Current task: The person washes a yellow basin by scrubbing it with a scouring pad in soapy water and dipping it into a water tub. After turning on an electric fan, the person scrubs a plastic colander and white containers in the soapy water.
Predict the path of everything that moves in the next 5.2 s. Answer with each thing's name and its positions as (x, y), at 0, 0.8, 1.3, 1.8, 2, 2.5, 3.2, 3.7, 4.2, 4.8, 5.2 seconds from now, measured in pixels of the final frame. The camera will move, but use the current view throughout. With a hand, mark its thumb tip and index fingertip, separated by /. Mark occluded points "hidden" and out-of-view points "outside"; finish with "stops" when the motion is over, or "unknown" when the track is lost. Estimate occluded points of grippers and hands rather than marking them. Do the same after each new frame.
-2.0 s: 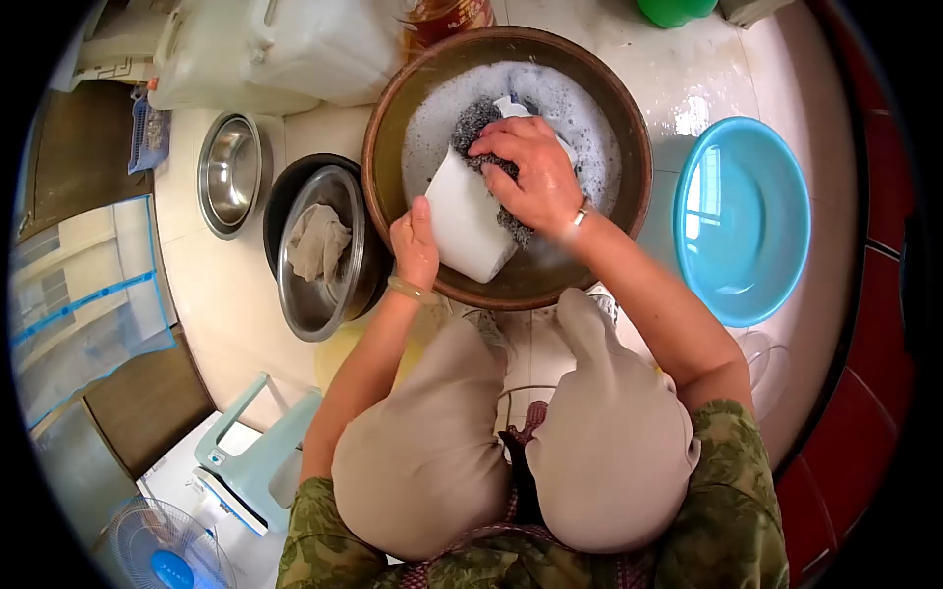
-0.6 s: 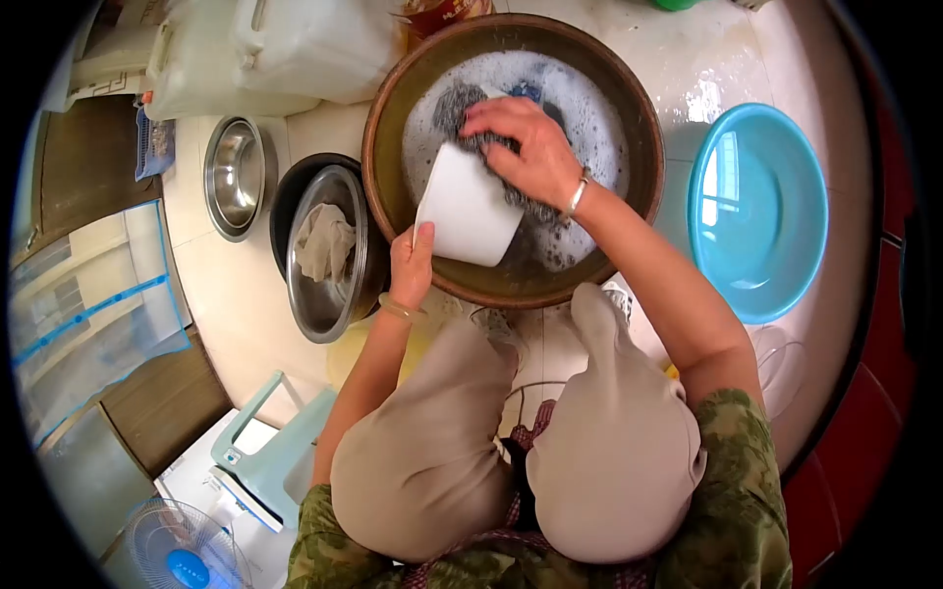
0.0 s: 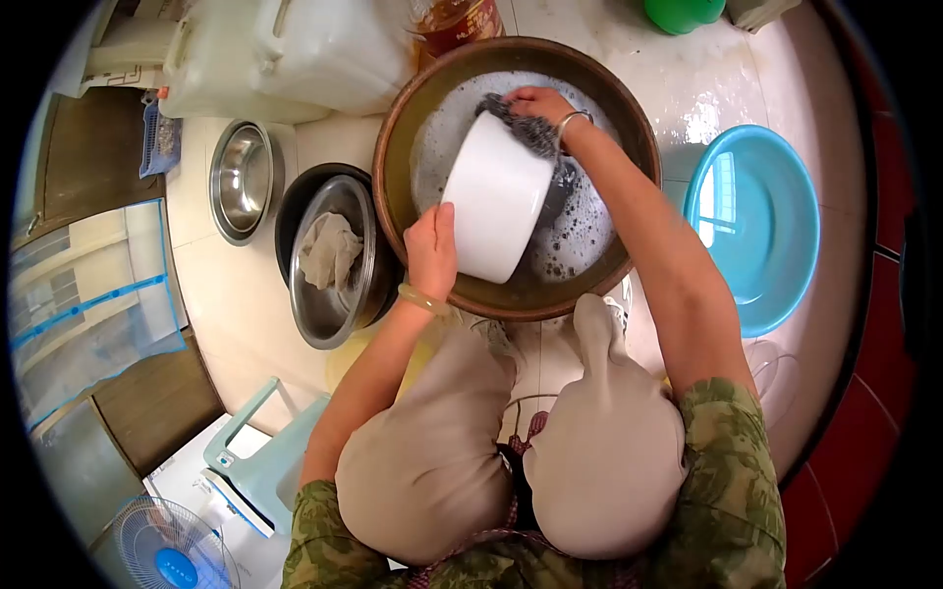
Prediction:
white plastic colander: (497, 196) (506, 198) (520, 203) (504, 200) (489, 207) (467, 190) (464, 197) (518, 214) (500, 228) (478, 228) (489, 219)
steel wool scouring pad: (528, 127) (575, 146) (561, 135) (544, 122) (580, 153) (581, 169) (480, 127) (618, 176) (561, 194) (523, 203) (541, 199)
left hand: (448, 202)/(449, 223) (445, 187)/(451, 212) (465, 205)/(465, 227) (444, 166)/(465, 186) (389, 173)/(424, 173) (381, 204)/(412, 191) (384, 205)/(418, 196) (498, 234)/(479, 240) (445, 228)/(423, 215) (433, 239)/(417, 199) (437, 241)/(417, 215)
right hand: (504, 114)/(494, 102) (571, 132)/(558, 124) (551, 124)/(543, 117) (537, 114)/(527, 119) (563, 148)/(543, 158) (574, 188)/(577, 162) (493, 147)/(486, 133) (615, 160)/(618, 148) (556, 201)/(556, 183) (525, 216)/(512, 180) (535, 239)/(533, 219)

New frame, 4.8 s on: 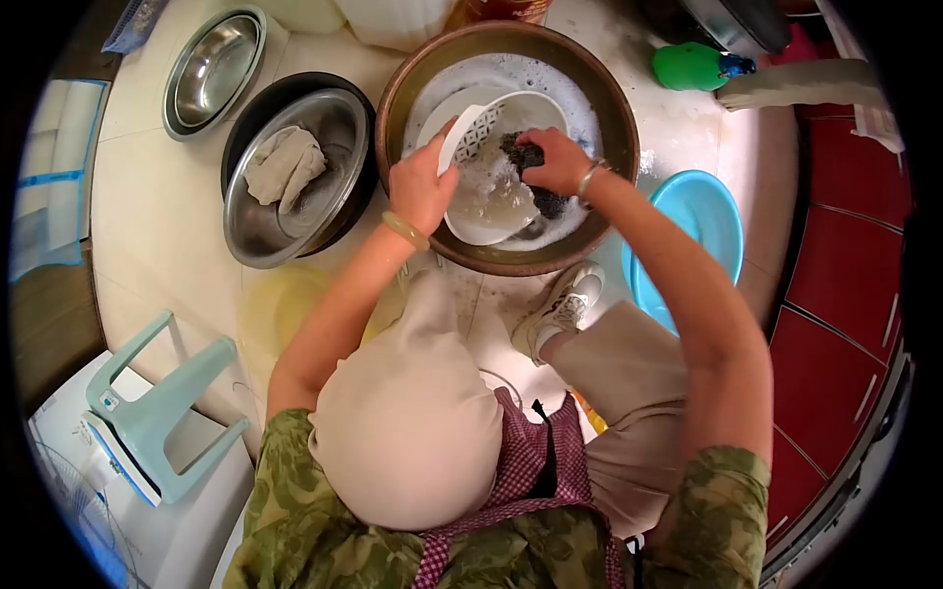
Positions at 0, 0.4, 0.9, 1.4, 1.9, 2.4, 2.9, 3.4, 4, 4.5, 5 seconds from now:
steel wool scouring pad: (528, 165) (521, 174) (494, 119) (462, 149) (524, 161) (480, 119) (479, 150) (457, 110) (453, 121) (432, 160) (432, 147)
left hand: (450, 164)/(453, 122) (440, 172)/(430, 141) (439, 176)/(432, 155) (442, 174)/(433, 161) (442, 175)/(433, 164) (442, 176)/(433, 168) (439, 175)/(425, 150) (439, 179)/(426, 161) (456, 185)/(428, 152) (444, 181)/(420, 154) (443, 183)/(421, 155)
right hand: (528, 175)/(522, 143) (505, 207)/(507, 189) (481, 139)/(486, 116) (456, 180)/(445, 158) (521, 172)/(517, 165) (470, 136)/(464, 118) (481, 171)/(476, 135) (464, 117)/(460, 92) (451, 136)/(444, 106) (442, 147)/(432, 122) (442, 146)/(432, 122)

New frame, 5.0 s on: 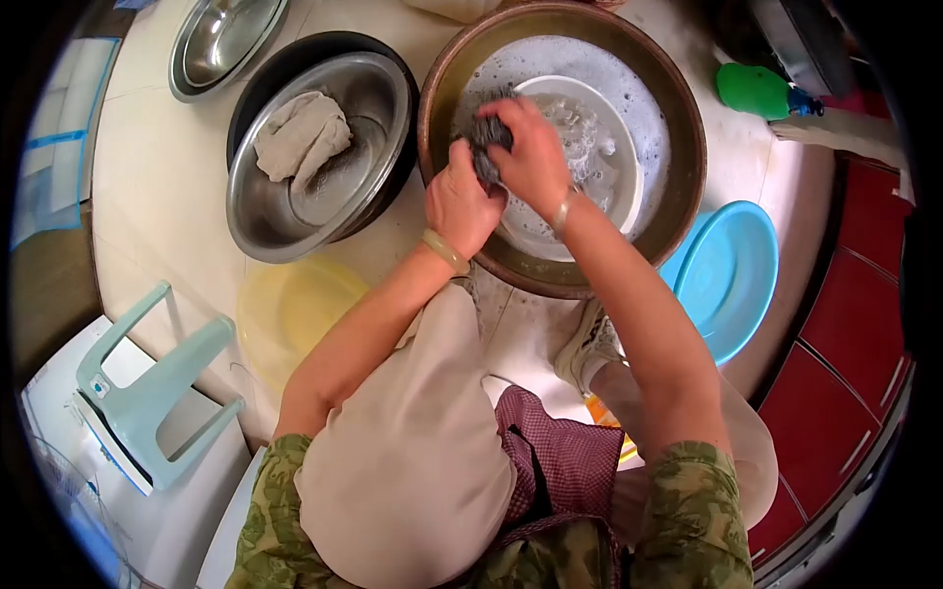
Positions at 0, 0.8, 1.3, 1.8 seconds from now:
steel wool scouring pad: (489, 138) (544, 141) (511, 181) (523, 214)
left hand: (496, 184)/(474, 147) (490, 151)/(483, 150) (517, 131)/(490, 179) (513, 151)/(486, 180)
right hand: (501, 139)/(494, 108) (534, 139)/(533, 114) (498, 186)/(515, 153) (509, 226)/(517, 197)

